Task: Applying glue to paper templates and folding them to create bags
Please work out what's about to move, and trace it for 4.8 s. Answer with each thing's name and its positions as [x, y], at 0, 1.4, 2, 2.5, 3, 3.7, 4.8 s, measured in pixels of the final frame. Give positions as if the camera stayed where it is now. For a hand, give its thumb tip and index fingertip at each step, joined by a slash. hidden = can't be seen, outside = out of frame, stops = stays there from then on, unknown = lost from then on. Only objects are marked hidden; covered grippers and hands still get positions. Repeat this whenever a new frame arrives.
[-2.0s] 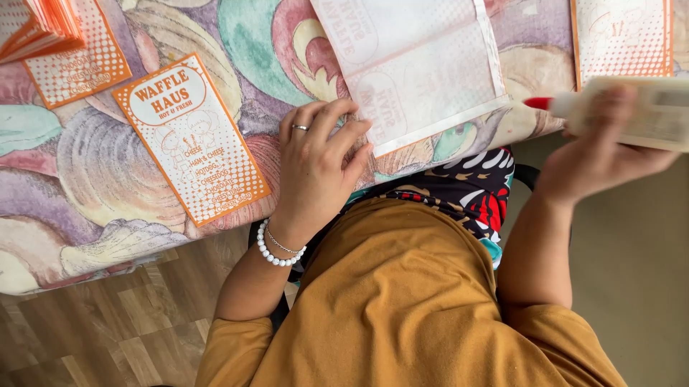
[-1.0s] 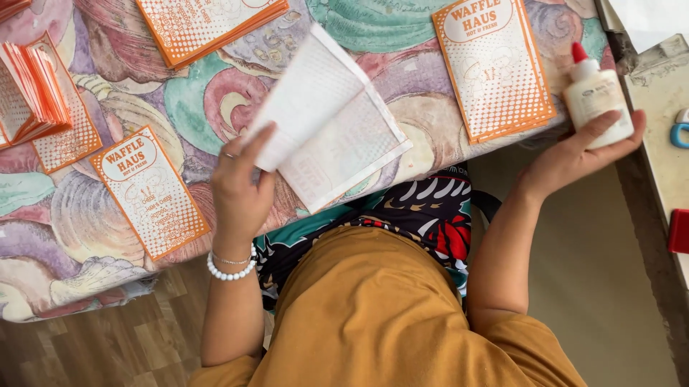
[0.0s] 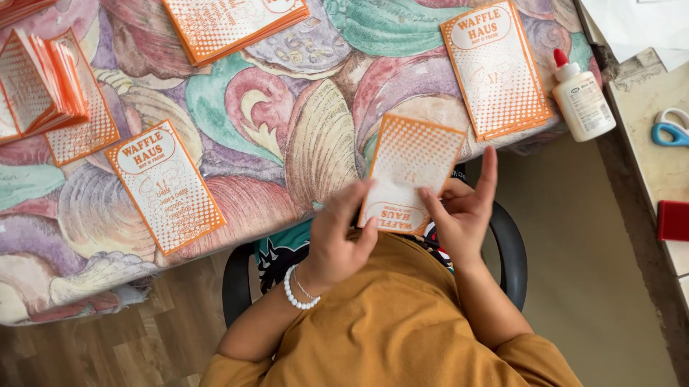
orange and white Waffle Haus paper template: [412, 174] [411, 204] [394, 198] [390, 199] [385, 184] [409, 185] [401, 183]
left hand: [376, 218]/[365, 180] [377, 191]/[379, 186] [380, 195]/[380, 192] [365, 182]/[366, 177] [333, 196]/[324, 146] [343, 180]/[341, 173] [336, 173]/[336, 170]
right hand: [426, 193]/[495, 152] [454, 189]/[523, 134] [393, 188]/[400, 187] [491, 151]/[488, 165] [411, 193]/[418, 121] [474, 156]/[525, 108] [467, 139]/[511, 98]

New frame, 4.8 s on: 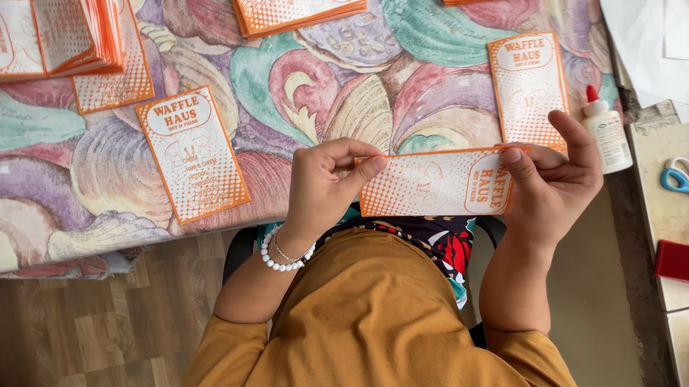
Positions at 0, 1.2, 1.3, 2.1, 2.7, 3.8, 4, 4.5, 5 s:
orange and white Waffle Haus paper template: [437, 183] [416, 146] [418, 147] [491, 151] [540, 89] stops
orange and white Waffle Haus paper template: [193, 155] [193, 155] [193, 155] [193, 155] [200, 156] [425, 92] [427, 98] [415, 106] [417, 105]
left hand: [385, 161]/[382, 158] [383, 182]/[379, 129] [382, 182]/[380, 131] [326, 188]/[310, 156] [248, 217]/[242, 204] [358, 158]/[352, 124] [394, 172]/[377, 113] [373, 192]/[369, 156] [358, 186]/[364, 169]
right hand: [508, 150]/[556, 117] [463, 125]/[458, 92] [470, 123]/[469, 85] [515, 173]/[558, 136] [587, 94]/[654, 47] [441, 141]/[502, 86] [447, 144]/[508, 71] [439, 161]/[431, 130] [596, 176]/[607, 128]

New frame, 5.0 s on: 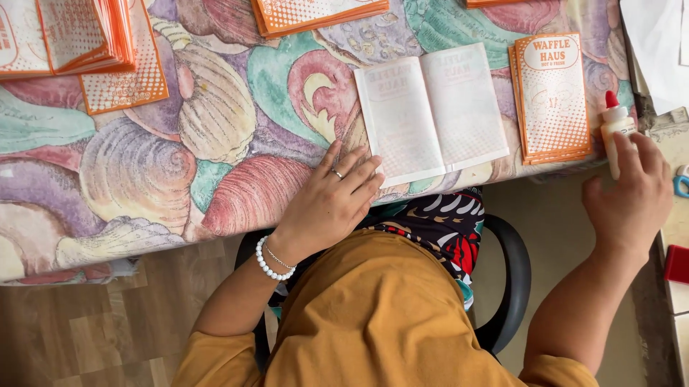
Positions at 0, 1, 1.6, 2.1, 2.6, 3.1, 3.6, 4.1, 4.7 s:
white glue bottle with red cap: [620, 140] [534, 173] [439, 173] [442, 181] [468, 177] [481, 174] [502, 171] [506, 172] [467, 188]
left hand: [375, 194]/[380, 177] [357, 198]/[367, 182] [360, 199]/[370, 187] [357, 200]/[368, 187] [356, 199]/[367, 186] [355, 198]/[367, 184] [356, 198]/[367, 184] [358, 195]/[370, 176] [356, 196]/[369, 177]
right hand: [603, 183]/[617, 136] [541, 174]/[552, 174] [404, 178]/[431, 178] [416, 175]/[453, 178] [448, 166]/[458, 187] [464, 162]/[473, 178] [485, 157]/[504, 169] [488, 159]/[505, 167] [444, 177]/[472, 184]

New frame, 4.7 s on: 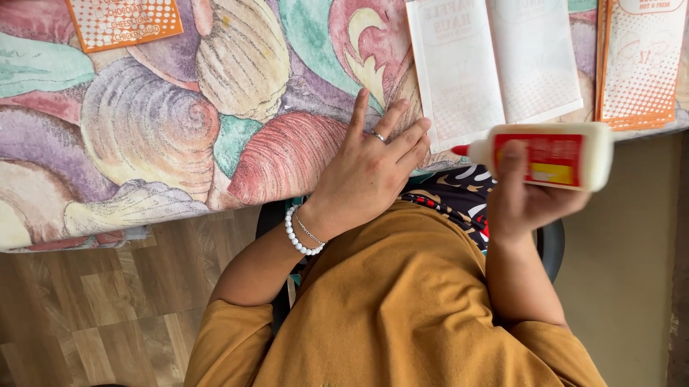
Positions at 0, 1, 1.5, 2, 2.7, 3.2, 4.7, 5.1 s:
white glue bottle with red cap: [543, 156] [590, 139] [579, 142] [671, 176] hidden hidden [502, 145] [510, 147]
orange and white Waffle Haus paper template: [494, 60] [494, 60] [494, 60] [496, 60] [477, 55] [467, 36] [459, 31] [459, 31]
left hand: [412, 162]/[428, 140] [416, 161]/[427, 138] [416, 158]/[429, 138] [443, 87]/[469, 73] [443, 89]/[464, 70] [454, 112]/[458, 71] [429, 130]/[425, 83] [427, 128]/[425, 83]
right hand: [518, 142]/[551, 151] [572, 124]/[597, 132] [561, 126]/[583, 135] [682, 168]/[688, 175] outside outside [477, 139]/[559, 130] [485, 140]/[566, 135]

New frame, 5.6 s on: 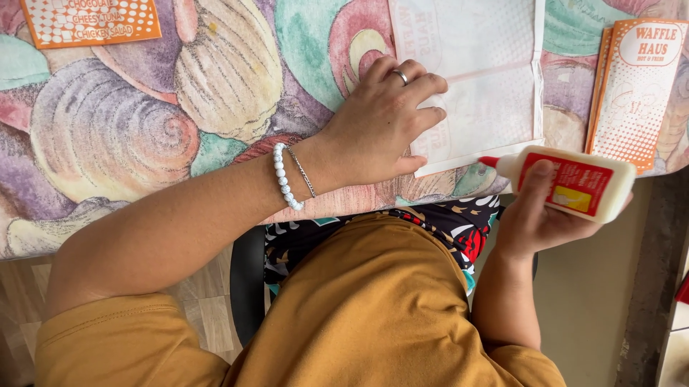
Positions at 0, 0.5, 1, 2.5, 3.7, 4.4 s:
white glue bottle with red cap: [567, 182] [607, 176] [610, 177] [571, 186] outside outside
orange and white Waffle Haus paper template: [468, 75] [468, 75] [468, 75] [468, 75] [482, 84] [492, 87]
left hand: [422, 163]/[428, 121] [422, 160]/[436, 117] [423, 161]/[437, 117] [417, 164]/[433, 116] [434, 99]/[420, 40] [444, 78]/outside
right hand: [544, 168]/[623, 196] [584, 160]/[660, 190] [585, 161]/[654, 184] [547, 175]/[620, 202] outside [680, 187]/outside

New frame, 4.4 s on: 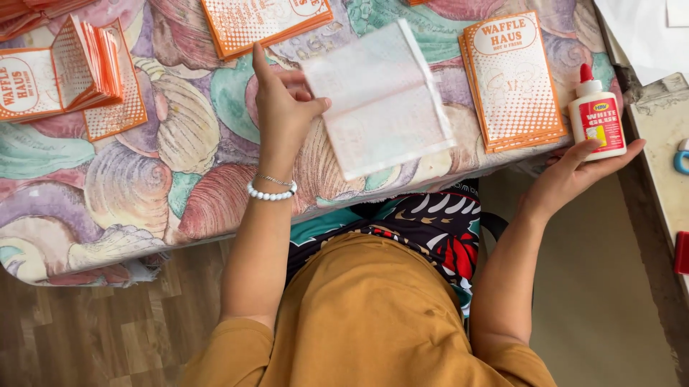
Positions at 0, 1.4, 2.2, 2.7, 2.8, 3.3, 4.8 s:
white glue bottle with red cap: [596, 120] [583, 129] stops
orange and white Waffle Haus paper template: [377, 100] [376, 176] [417, 222] [408, 221] [406, 221] [404, 226] [371, 218]
left hand: [328, 101]/[255, 44] [330, 209]/[311, 189] [374, 231]/[349, 174] [377, 213]/[373, 198] [374, 211]/[371, 199] [365, 212]/[363, 204] [351, 206]/[350, 205]
right hand: [602, 143]/[643, 144] [467, 199]/[497, 179] [425, 228]/[474, 181] [446, 207]/[515, 162] [440, 211]/[517, 164] [447, 210]/[532, 167] [385, 193]/[391, 197]

